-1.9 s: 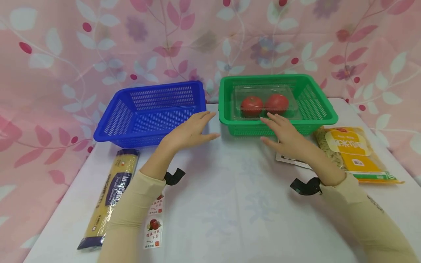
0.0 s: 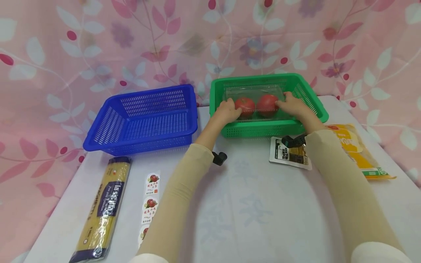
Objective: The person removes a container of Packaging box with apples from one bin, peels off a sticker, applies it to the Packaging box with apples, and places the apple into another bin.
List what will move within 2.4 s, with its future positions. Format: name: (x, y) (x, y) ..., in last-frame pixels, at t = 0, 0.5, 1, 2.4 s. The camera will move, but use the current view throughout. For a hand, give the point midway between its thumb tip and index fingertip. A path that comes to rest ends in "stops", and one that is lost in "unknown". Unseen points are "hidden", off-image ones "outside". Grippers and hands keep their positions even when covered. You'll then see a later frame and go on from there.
clear plastic box of red fruit: (255, 102) (255, 102) (255, 102) (253, 83)
left hand: (233, 103) (232, 101) (235, 99) (229, 81)
right hand: (280, 95) (280, 95) (280, 93) (283, 71)

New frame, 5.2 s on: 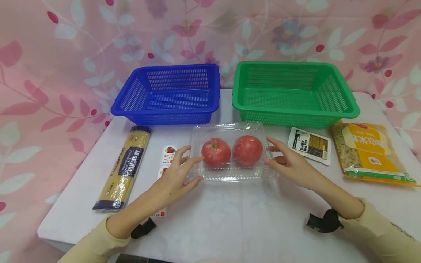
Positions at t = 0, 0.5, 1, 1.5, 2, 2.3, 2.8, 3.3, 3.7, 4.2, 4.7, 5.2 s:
strip of fruit stickers: (164, 172) (164, 172) (164, 172) (164, 172) (164, 172) (167, 177) (168, 176) (178, 176) (205, 206) (222, 213) (219, 210) (221, 184)
single white fruit sticker: (169, 153) (169, 153) (169, 153) (169, 153) (169, 153) (173, 153) (167, 156) (182, 170) (210, 201) (226, 210) (230, 198) (231, 179)
left hand: (201, 170) (198, 167) (178, 169) (166, 169) (168, 165) (167, 163) (168, 160) (183, 175) (212, 205) (230, 217) (229, 205) (220, 189)
right hand: (265, 150) (265, 151) (268, 150) (265, 153) (259, 162) (253, 164) (245, 170) (232, 176) (224, 202) (232, 219) (238, 206) (241, 186)

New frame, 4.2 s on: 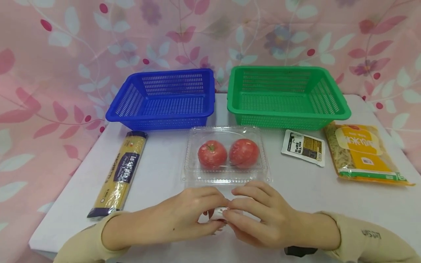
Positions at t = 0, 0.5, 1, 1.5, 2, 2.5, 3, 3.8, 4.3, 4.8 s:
strip of fruit stickers: (216, 216) (214, 212) (213, 187) (177, 181) (155, 154) (155, 159) (165, 174) stops
single white fruit sticker: (220, 213) (223, 201) (225, 182) (231, 172) (227, 166) (229, 164) (231, 166) (230, 167) (230, 165) (234, 160)
left hand: (226, 220) (225, 208) (215, 193) (192, 171) (169, 146) (159, 146) (162, 152) (163, 161) (160, 165) (166, 166)
right hand: (227, 222) (233, 209) (236, 189) (242, 174) (242, 169) (243, 167) (244, 168) (243, 169) (243, 168) (245, 163)

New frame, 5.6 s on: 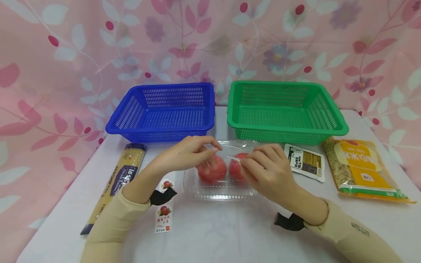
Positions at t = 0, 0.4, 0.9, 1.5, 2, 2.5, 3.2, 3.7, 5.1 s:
single white fruit sticker: (233, 158) (230, 157) (224, 158) (222, 156) (223, 157) (223, 158) (223, 159) stops
left hand: (217, 153) (227, 151) (218, 151) (217, 147) (217, 148) (217, 150) (217, 151) (216, 153) (221, 164)
right hand: (242, 163) (237, 166) (229, 170) (227, 168) (228, 167) (228, 168) (227, 169) (228, 168) (223, 164)

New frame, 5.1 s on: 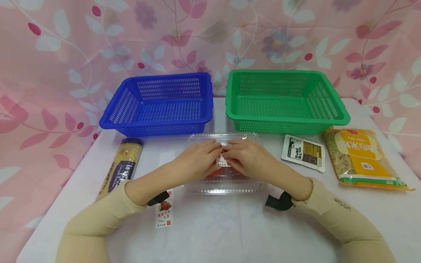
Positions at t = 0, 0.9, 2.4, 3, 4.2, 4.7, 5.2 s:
clear plastic box of red fruit: (224, 164) (224, 164) (224, 164) (226, 165) (225, 168) (219, 164) (208, 149)
single white fruit sticker: (223, 156) (222, 158) (224, 156) (223, 157) (224, 159) (216, 155) (205, 141)
left hand: (220, 159) (216, 163) (184, 165) (186, 171) (185, 174) (175, 171) (162, 160)
right hand: (223, 159) (223, 164) (257, 146) (258, 152) (259, 157) (257, 153) (247, 136)

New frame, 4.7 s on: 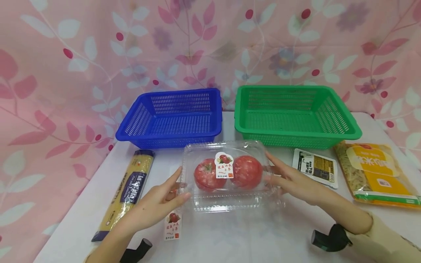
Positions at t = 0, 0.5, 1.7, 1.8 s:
clear plastic box of red fruit: (228, 175) (217, 159) (190, 117) (190, 118)
single white fruit sticker: (224, 165) (213, 151) (187, 108) (187, 107)
left hand: (184, 180) (172, 170) (147, 119) (148, 119)
right hand: (265, 164) (255, 147) (223, 103) (223, 103)

